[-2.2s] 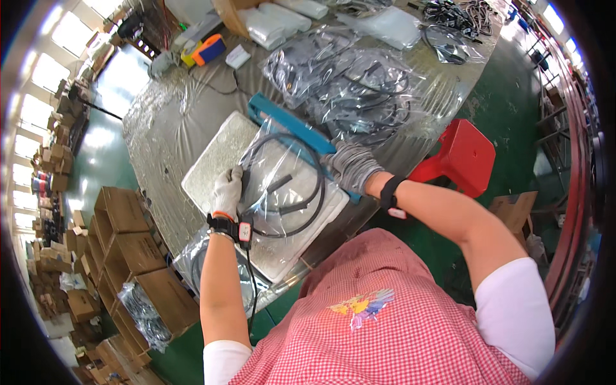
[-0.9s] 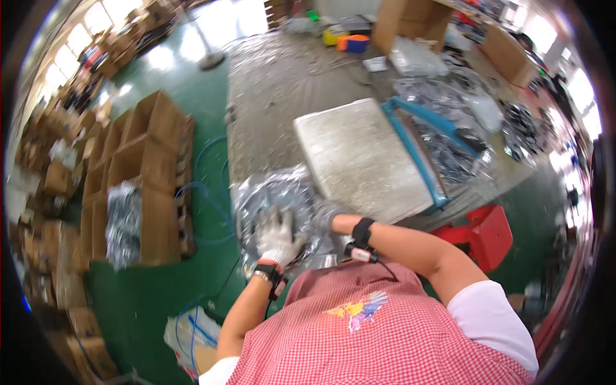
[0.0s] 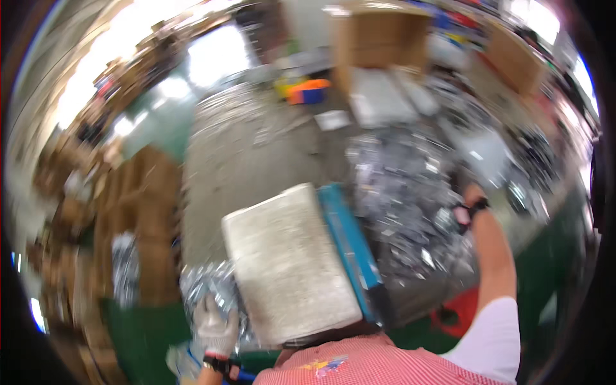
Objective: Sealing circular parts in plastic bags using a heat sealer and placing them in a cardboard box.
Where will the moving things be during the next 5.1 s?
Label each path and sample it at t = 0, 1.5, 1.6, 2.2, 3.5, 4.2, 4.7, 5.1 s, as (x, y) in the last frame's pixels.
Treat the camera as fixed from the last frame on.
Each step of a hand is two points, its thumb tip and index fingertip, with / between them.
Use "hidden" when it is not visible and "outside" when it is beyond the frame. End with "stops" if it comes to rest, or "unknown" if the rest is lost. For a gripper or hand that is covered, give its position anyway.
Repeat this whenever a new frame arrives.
clear bag with coiled black clamp cable: (414, 197) (205, 328) (191, 336) (181, 355) (312, 294) (316, 273) (319, 275) (313, 273)
left hand: (230, 317)/(210, 300) (168, 339)/(155, 322) (165, 352)/(152, 337) (134, 374)/(135, 362) (336, 244)/(331, 247) (308, 220)/(300, 233) (308, 218)/(298, 232) (306, 217)/(297, 228)

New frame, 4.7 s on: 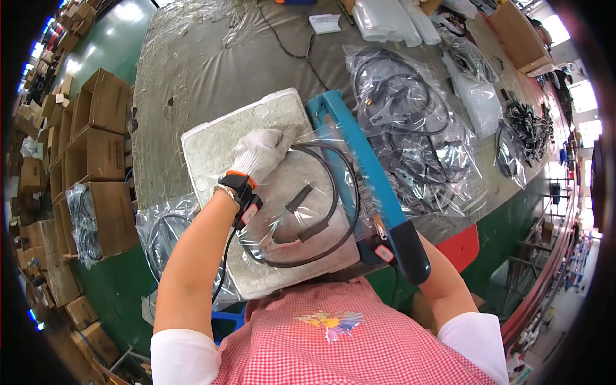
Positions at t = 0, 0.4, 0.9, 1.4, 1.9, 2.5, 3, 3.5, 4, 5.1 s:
clear bag with coiled black clamp cable: (303, 204) (299, 202) (299, 202) (299, 200) (288, 199) (269, 217) (188, 237) (190, 240) (174, 241) (174, 241)
clear bag with coiled black clamp cable: (424, 159) (424, 159) (424, 159) (424, 159) (424, 159) (424, 159) (424, 159) (424, 159) (402, 126) (243, 224)
blue heat sealer with black handle: (361, 173) (357, 173) (349, 166) (355, 167) (354, 165) (359, 180) stops
left hand: (295, 133)/(278, 150) (291, 132)/(276, 145) (298, 131)/(279, 144) (313, 148)/(285, 145) (307, 149)/(281, 142) (237, 197)/(237, 196) (138, 247)/(146, 245) (215, 266)/(194, 235) (209, 247)/(191, 220) (128, 190)/(155, 177)
right hand: (369, 172)/(373, 164) (390, 223)/(391, 193) (369, 234)/(368, 203) (369, 229)/(368, 214) (364, 230)/(364, 213) (403, 251)/(404, 242) (383, 258)/(385, 251) (444, 233)/(443, 226) (440, 126)/(436, 130) (422, 215)/(418, 171)

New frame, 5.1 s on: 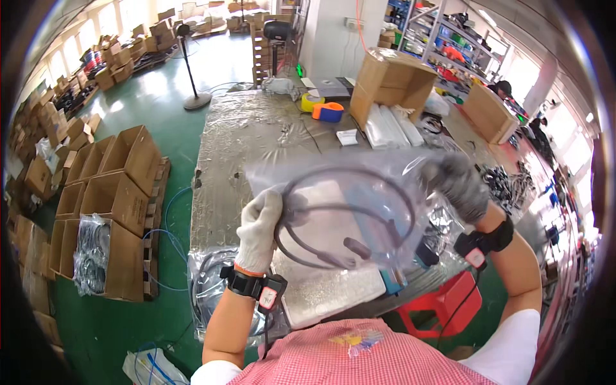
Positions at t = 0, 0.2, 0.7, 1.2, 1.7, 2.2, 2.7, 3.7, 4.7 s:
clear bag with coiled black clamp cable: (346, 217) (336, 225) (334, 259) (341, 266) (344, 260) (341, 263) (338, 263) (336, 257) (329, 259)
blue heat sealer with black handle: (383, 236) (383, 236) (383, 236) (383, 236) (383, 236) (372, 226) stops
left hand: (274, 192)/(287, 194) (270, 193)/(277, 213) (353, 209)/(350, 211) (367, 216)/(351, 224) (341, 207)/(327, 220) (337, 209)/(322, 220) (337, 209)/(322, 220) (330, 227)/(315, 216) (327, 225)/(308, 220)
right hand: (418, 170)/(415, 170) (411, 211)/(411, 210) (385, 292)/(382, 297) (370, 225)/(367, 222) (405, 216)/(399, 217) (392, 274)/(395, 247) (391, 272)/(392, 247) (390, 263)/(393, 239) (386, 265)/(390, 242)

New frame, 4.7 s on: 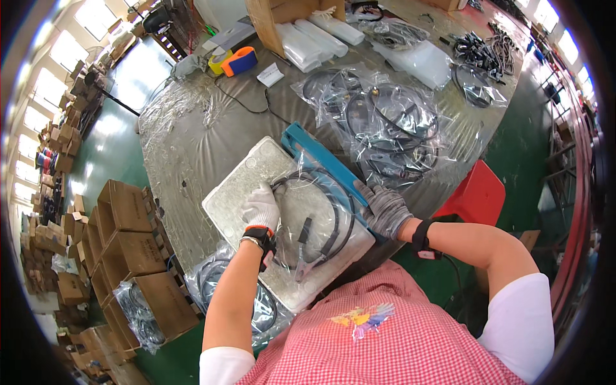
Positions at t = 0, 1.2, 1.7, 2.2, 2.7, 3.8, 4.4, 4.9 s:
clear bag with coiled black clamp cable: (310, 217) (224, 286) (228, 324) (235, 299) (223, 292) stops
clear bag with coiled black clamp cable: (393, 120) (393, 120) (393, 120) (393, 120) (391, 126) (302, 193) (299, 232) (314, 228)
left hand: (283, 190)/(264, 193) (181, 307)/(187, 301) (225, 304)/(227, 297) (282, 318)/(259, 294) (270, 306)/(247, 289) (173, 228)/(202, 201) (284, 177)/(292, 175) (307, 165)/(303, 172)
right hand: (365, 209)/(359, 180) (388, 255)/(385, 251) (320, 300)/(315, 293) (439, 221)/(440, 216) (443, 127)/(433, 139) (430, 41)/(370, 3) (367, 255)/(376, 252) (324, 154)/(325, 158)

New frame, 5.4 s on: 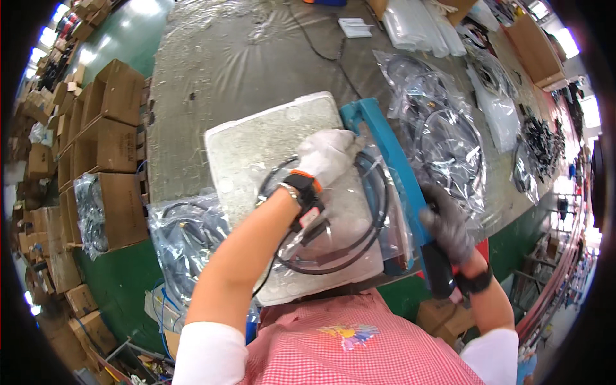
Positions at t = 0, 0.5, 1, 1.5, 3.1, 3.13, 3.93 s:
clear bag with coiled black clamp cable: (327, 212) (335, 214) (342, 206) (340, 210) (193, 241) (188, 243) (202, 240)
blue heat sealer with black handle: (393, 178) (395, 174) (401, 167) (397, 177) (381, 171) stops
left hand: (364, 141)/(348, 148) (363, 153)/(346, 152) (322, 163)/(320, 156) (317, 165)/(321, 158) (144, 251)/(154, 252) (140, 252)/(150, 253) (217, 253)/(199, 230)
right hand: (418, 217)/(422, 183) (408, 243)/(406, 225) (415, 227)/(411, 218) (403, 238)/(404, 229) (439, 255)/(441, 247) (437, 254)/(440, 245) (445, 237)/(451, 228)

